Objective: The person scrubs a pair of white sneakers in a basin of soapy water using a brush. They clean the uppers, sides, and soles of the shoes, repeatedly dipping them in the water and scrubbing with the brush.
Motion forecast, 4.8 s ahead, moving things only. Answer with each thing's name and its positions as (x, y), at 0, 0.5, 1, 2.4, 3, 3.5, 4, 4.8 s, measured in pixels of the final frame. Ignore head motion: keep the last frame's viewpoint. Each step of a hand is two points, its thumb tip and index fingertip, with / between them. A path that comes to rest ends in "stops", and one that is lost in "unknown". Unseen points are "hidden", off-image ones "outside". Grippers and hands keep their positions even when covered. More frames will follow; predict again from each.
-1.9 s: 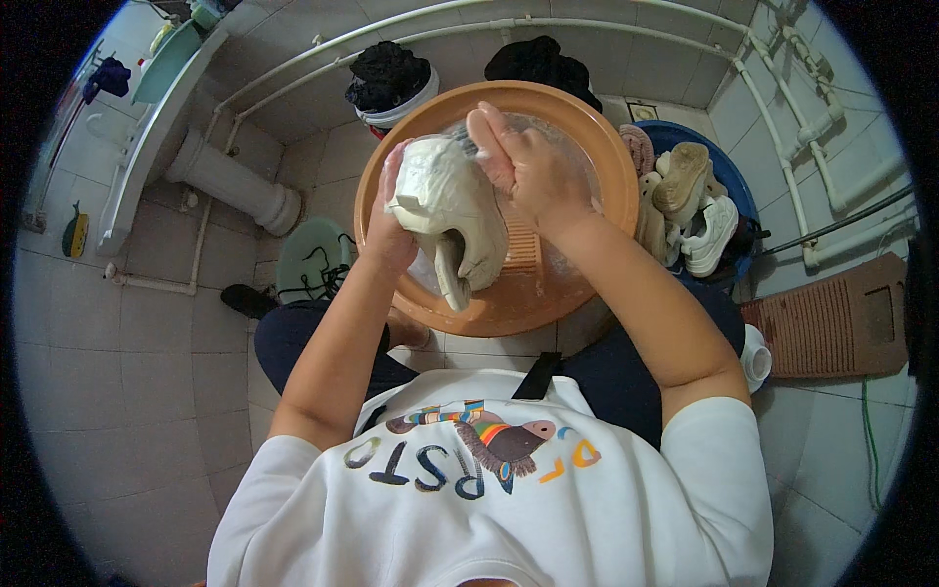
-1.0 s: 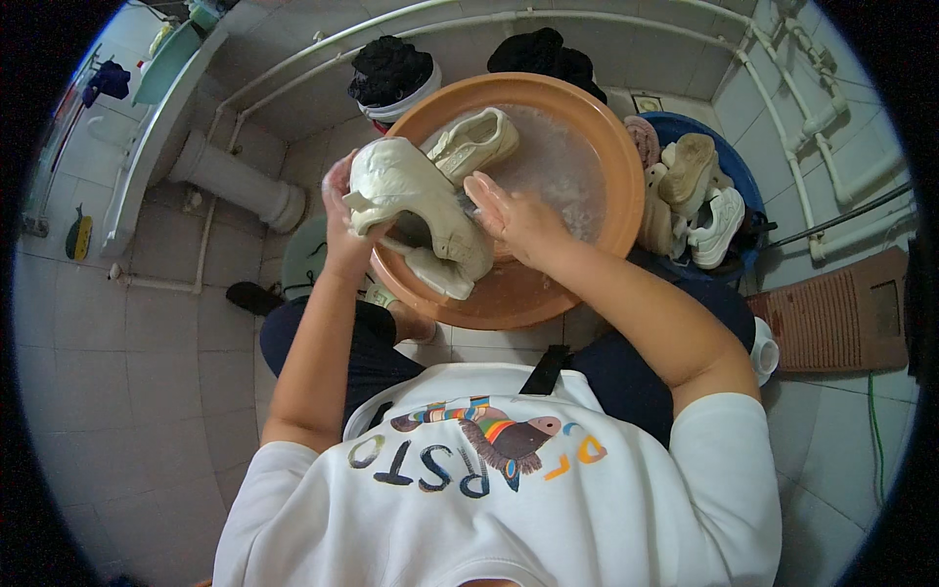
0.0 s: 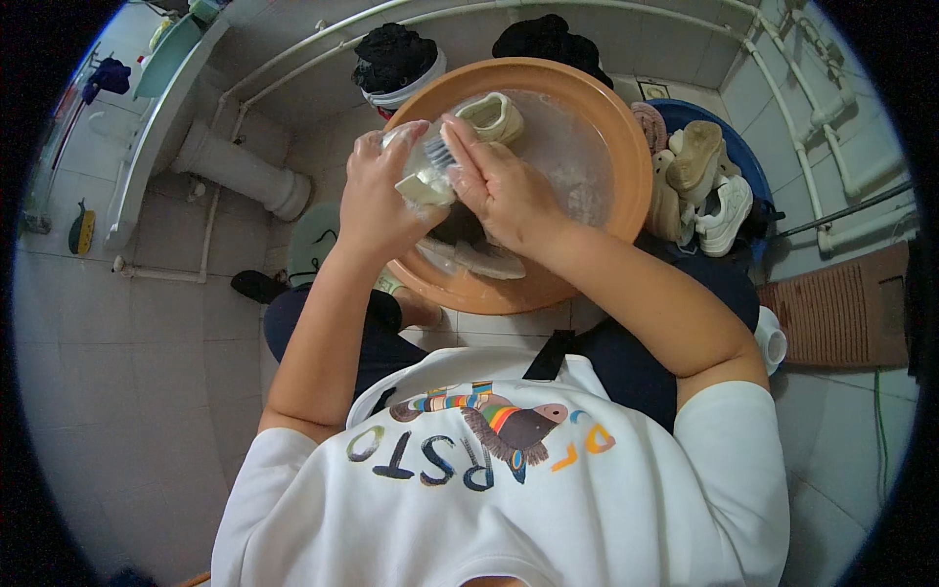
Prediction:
white sneaker: (443, 205) (449, 196) (466, 211) (471, 230) (484, 236) (497, 233) (490, 202) (477, 219)
pink scrub brush: (458, 161) (498, 183) (528, 175) (515, 173) (524, 203) (551, 169) (563, 146) (497, 151)
left hand: (433, 197)/(423, 128) (427, 191)/(408, 124) (443, 244)/(394, 193) (451, 271)/(407, 208) (482, 270)/(456, 215) (474, 260)/(456, 213) (468, 238)/(445, 185) (477, 184)/(453, 135)
right hand: (459, 169)/(457, 123) (480, 184)/(479, 149) (513, 185)/(509, 157) (513, 187)/(503, 162) (499, 204)/(500, 189) (543, 176)/(540, 159) (540, 117)/(549, 108) (486, 161)/(457, 106)

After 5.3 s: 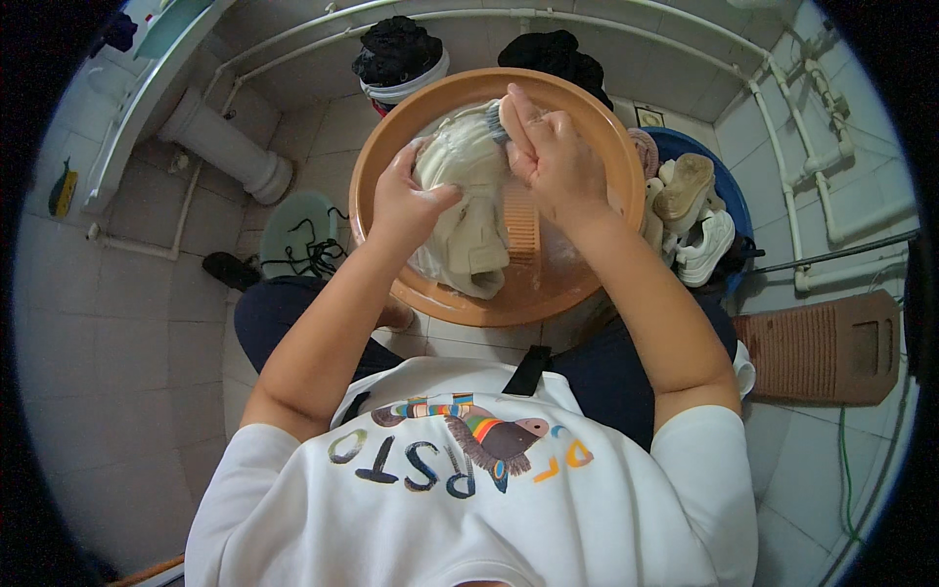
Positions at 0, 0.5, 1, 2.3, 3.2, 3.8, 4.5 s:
white sneaker: (465, 208) (458, 219) (440, 207) (422, 214) (451, 233) (443, 248) (440, 256)
pink scrub brush: (518, 132) (482, 174) (513, 151) (464, 201) (523, 200) (511, 218) (479, 219)
left hand: (459, 187)/(438, 143) (441, 183)/(426, 141) (421, 193)/(408, 147) (406, 204)/(388, 151) (426, 254)/(405, 194) (419, 281)/(399, 224) (424, 285)/(402, 231)
right hand: (504, 153)/(503, 102) (486, 184)/(473, 136) (504, 169)/(501, 115) (462, 218)/(433, 164) (498, 209)/(483, 172) (490, 228)/(476, 191) (473, 224)/(456, 200)

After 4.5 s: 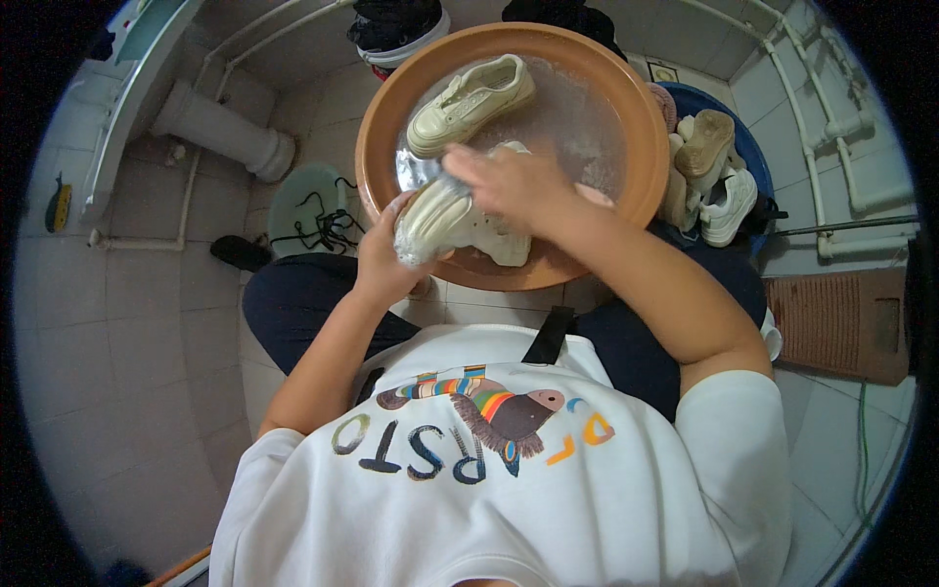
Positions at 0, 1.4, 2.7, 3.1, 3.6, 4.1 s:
white sneaker: (459, 217) (477, 207) (502, 210) stops
pink scrub brush: (499, 176) (522, 179) (528, 200) (528, 201) (580, 161) (558, 186)
left hand: (443, 249)/(417, 192) (453, 241)/(429, 185) (465, 257)/(455, 190) (471, 250)/(455, 190) stops
right hand: (493, 182)/(474, 157) (494, 200)/(467, 160) (502, 198)/(485, 167) (510, 207)/(490, 162) (550, 169)/(544, 142) (526, 193)/(514, 165)

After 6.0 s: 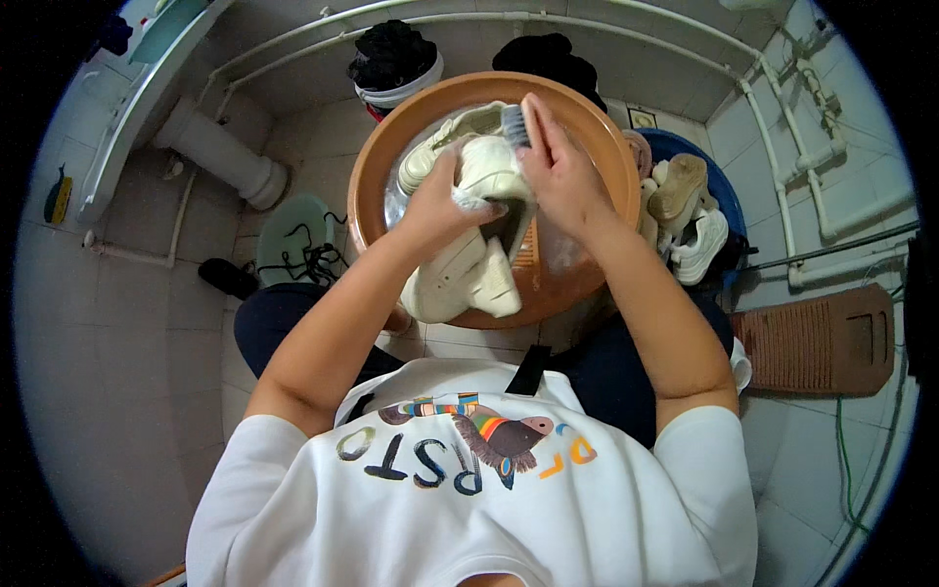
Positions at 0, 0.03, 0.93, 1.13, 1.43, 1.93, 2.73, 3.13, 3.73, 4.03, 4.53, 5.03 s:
white sneaker: (469, 232) (471, 231) (475, 196) (460, 193) (455, 189) (444, 188) (415, 195) (447, 221) (464, 237) (477, 242) (481, 231) (480, 239)
pink scrub brush: (530, 135) (525, 136) (515, 131) (487, 176) (485, 158) (489, 154) (470, 188) (517, 184) (497, 232) (530, 190) (484, 250) (536, 184)
left hand: (499, 214)/(471, 151) (502, 206)/(474, 143) (468, 151)/(459, 118) (454, 149)/(438, 116) (432, 140)/(428, 116) (413, 147)/(408, 126) (398, 175)/(365, 128) (438, 262)/(377, 207) (438, 273)/(414, 230) (454, 277)/(437, 230) (454, 280)/(435, 238) (451, 278)/(430, 233)
right hand: (522, 155)/(527, 103) (516, 161)/(518, 101) (510, 161)/(490, 98) (481, 195)/(452, 139) (483, 184)/(472, 123) (487, 179)/(490, 121) (470, 210)/(471, 156) (512, 199)/(511, 158) (479, 242)/(466, 202) (519, 198)/(507, 163) (466, 247)/(449, 219) (512, 194)/(506, 167)

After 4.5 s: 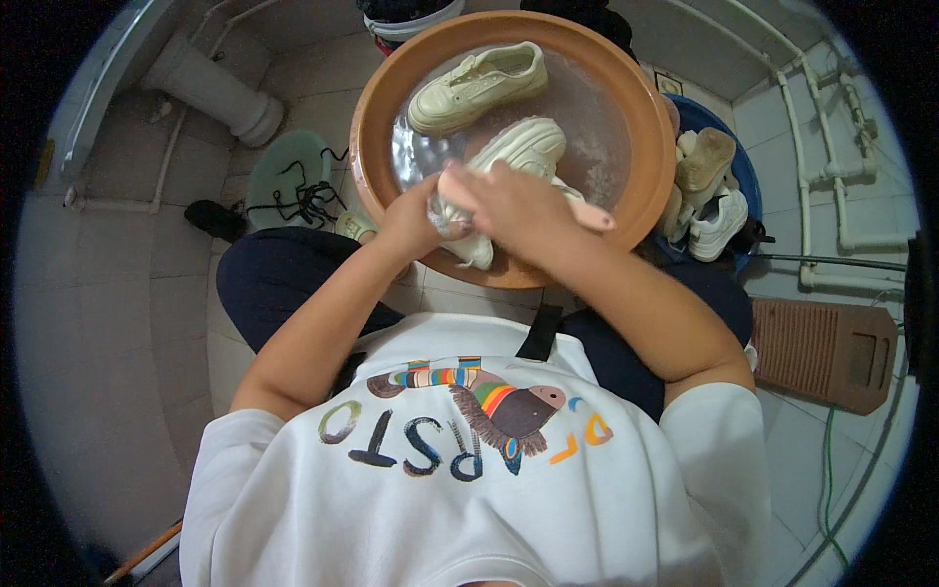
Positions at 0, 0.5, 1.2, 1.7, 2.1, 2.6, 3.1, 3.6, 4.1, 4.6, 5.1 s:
white sneaker: (502, 179) (500, 188) (486, 182) (494, 194) (497, 194) (501, 204) (499, 229) (502, 224) (508, 234) (510, 222) (515, 231)
pink scrub brush: (506, 201) (569, 137) (529, 182) (571, 156) (556, 149) (560, 141) (527, 119) (531, 112) (512, 116) (524, 108) (504, 116)
left hand: (468, 231)/(449, 182) (465, 228)/(444, 176) (454, 222)/(428, 175) (462, 209)/(457, 189) (479, 184)/(476, 166) (484, 171)/(476, 136) (526, 139)/(527, 135) (506, 136)/(510, 133) (507, 134)/(511, 130) (495, 137)/(503, 131) (492, 142)/(498, 135)
right hand: (486, 196)/(470, 164) (542, 143)/(537, 113) (506, 187)/(490, 148) (532, 139)/(550, 125) (529, 139)/(537, 113) (533, 152)/(540, 110) (524, 130)/(540, 76) (524, 120)/(535, 87) (501, 129)/(505, 86) (515, 121)/(521, 78) (501, 137)/(506, 91)

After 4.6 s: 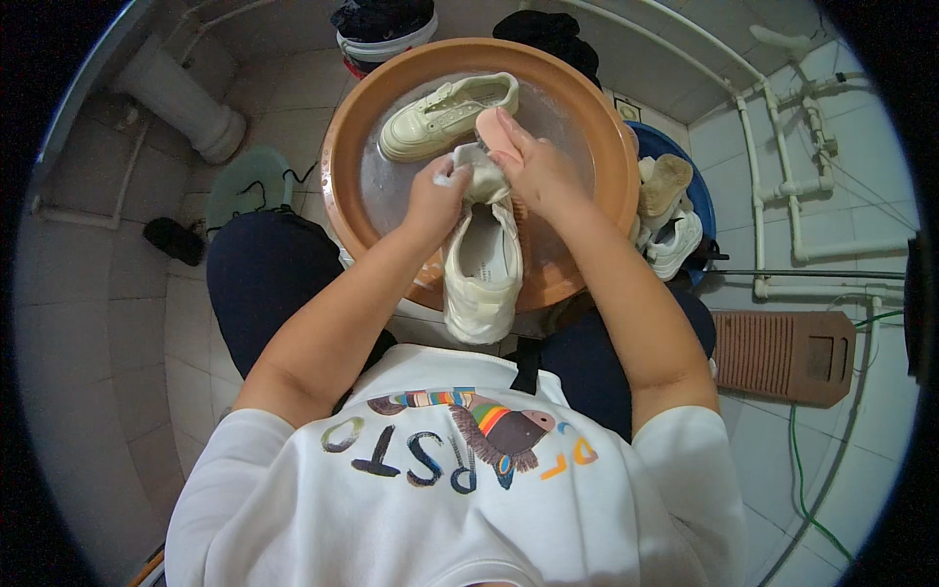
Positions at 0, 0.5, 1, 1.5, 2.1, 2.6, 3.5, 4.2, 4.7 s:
pink scrub brush: (500, 141) (481, 149) (492, 136) (492, 139) (480, 144) (494, 129) (503, 130) (510, 123) (484, 150)
right hand: (491, 153)/(499, 110) (478, 170)/(485, 123) (486, 156)/(498, 110) (487, 153)/(502, 110) (478, 167)/(492, 122) (486, 149)/(499, 107) (501, 154)/(508, 116) (512, 142)/(522, 109) (490, 172)/(497, 136)

